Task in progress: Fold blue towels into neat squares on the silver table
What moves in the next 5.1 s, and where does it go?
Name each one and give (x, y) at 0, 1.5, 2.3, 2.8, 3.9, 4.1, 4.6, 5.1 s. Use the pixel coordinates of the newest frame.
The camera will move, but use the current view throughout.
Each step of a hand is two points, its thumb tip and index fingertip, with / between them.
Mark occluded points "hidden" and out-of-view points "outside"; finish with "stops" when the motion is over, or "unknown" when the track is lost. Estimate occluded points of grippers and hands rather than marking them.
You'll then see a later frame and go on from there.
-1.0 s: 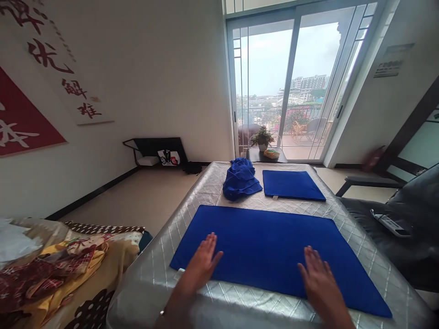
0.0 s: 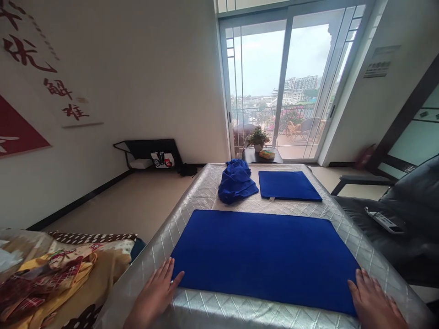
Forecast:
blue towel with white tag: (263, 250) (264, 256) (265, 249) (264, 245) (265, 245) (265, 246) (268, 241) (264, 243)
left hand: (179, 275)/(175, 259) (203, 214)/(202, 209) (197, 207)/(198, 208) (254, 218)/(253, 210) (252, 219)/(251, 210) (256, 220)/(254, 212) (207, 213)/(201, 207) (264, 227)/(260, 216)
right hand: (351, 300)/(346, 275) (327, 229)/(328, 221) (328, 215)/(327, 218) (254, 221)/(255, 212) (264, 220)/(262, 211) (262, 222)/(262, 212) (322, 225)/(328, 217) (260, 228)/(261, 218)

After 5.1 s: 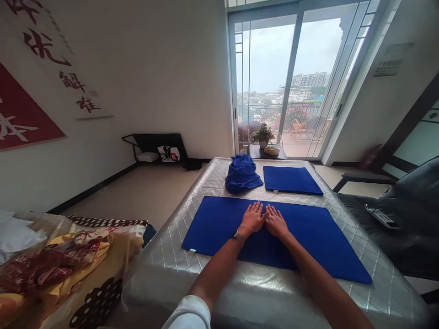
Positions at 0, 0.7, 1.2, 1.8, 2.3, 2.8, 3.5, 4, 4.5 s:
left hand: (268, 216)/(264, 206) (218, 218)/(212, 210) (237, 241)/(237, 225) (232, 238)/(227, 225) (217, 244)/(216, 228) unknown
right hand: (264, 217)/(265, 208) (309, 225)/(309, 215) (284, 240)/(285, 227) (293, 247)/(290, 232) (315, 262)/(319, 247) (323, 256)/(321, 243) (311, 246)/(311, 235) (291, 232)/(290, 223) (302, 233)/(303, 223)

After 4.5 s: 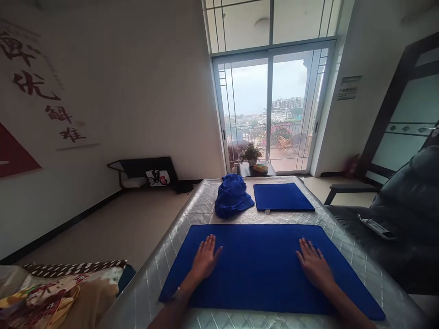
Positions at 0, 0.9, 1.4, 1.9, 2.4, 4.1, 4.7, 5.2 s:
left hand: (221, 250)/(215, 238) (251, 235)/(247, 226) (201, 232)/(197, 226) (212, 226)/(209, 220) (252, 234)/(249, 226) (370, 314)/(364, 312) (371, 310)/(365, 315) (278, 279)/(283, 265)
right hand: (300, 256)/(300, 243) (265, 238)/(265, 228) (314, 239)/(316, 229) (310, 235)/(311, 225) (256, 236)/(256, 226) (322, 223)/(319, 224) (320, 226)/(322, 229) (301, 217)/(309, 222)

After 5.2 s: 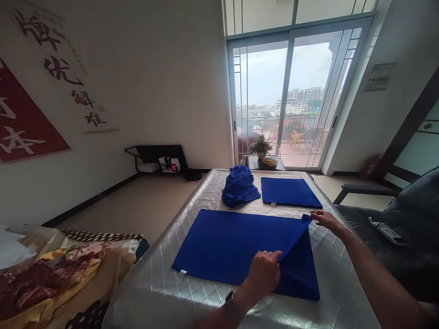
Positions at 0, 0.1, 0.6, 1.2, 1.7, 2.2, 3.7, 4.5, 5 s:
blue towel with white tag: (255, 249) (250, 248) (227, 249) (222, 248) (222, 249) (237, 245) (275, 242) (254, 251) (253, 249)
left hand: (277, 265)/(283, 254) (263, 265)/(267, 250) (187, 264)/(189, 259) (174, 262)/(174, 264) (175, 263)/(178, 260) (185, 241)/(184, 236) (235, 251)/(232, 243) (210, 281)/(213, 276) (206, 269)/(207, 268)
right hand: (307, 212)/(314, 218) (296, 207)/(302, 213) (222, 197)/(225, 199) (203, 210)/(201, 209) (213, 205)/(211, 205) (280, 212)/(275, 205) (258, 194)/(253, 187) (305, 307)/(304, 304) (311, 302)/(309, 300)

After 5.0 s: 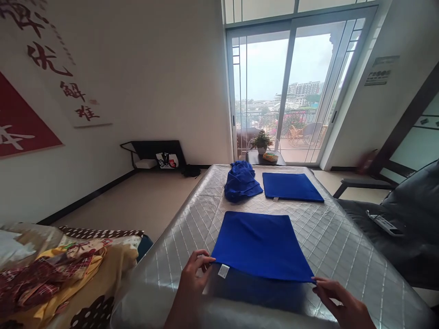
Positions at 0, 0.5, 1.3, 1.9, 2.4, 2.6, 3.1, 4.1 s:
blue towel with white tag: (260, 243) (272, 270) (264, 233) (265, 235) (264, 240) (264, 241) (259, 242) (259, 242)
left hand: (214, 263)/(215, 262) (212, 236)/(207, 233) (225, 245)/(219, 253) (227, 252)/(225, 252) (226, 260)/(222, 261) (224, 262)/(220, 265) (224, 259)/(222, 259) (295, 271)/(291, 250)

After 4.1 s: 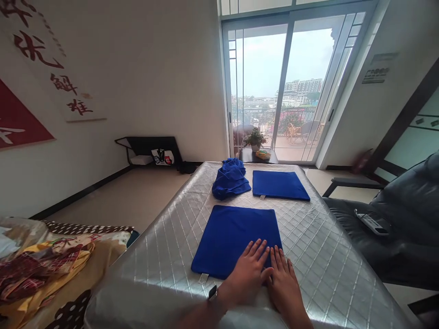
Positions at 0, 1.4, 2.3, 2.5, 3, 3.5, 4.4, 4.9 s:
left hand: (270, 268)/(269, 248) (272, 262)/(270, 241) (234, 236)/(228, 223) (266, 239)/(261, 224) (224, 224)/(216, 214) (264, 221)/(261, 213) (227, 213)/(222, 205) (231, 211)/(228, 204)
right hand: (264, 268)/(270, 251) (268, 259)/(271, 245) (264, 234)/(270, 223) (265, 235)/(270, 224) (262, 221)/(267, 212) (265, 223)/(268, 213) (264, 219)/(269, 211) (264, 219)/(270, 211)

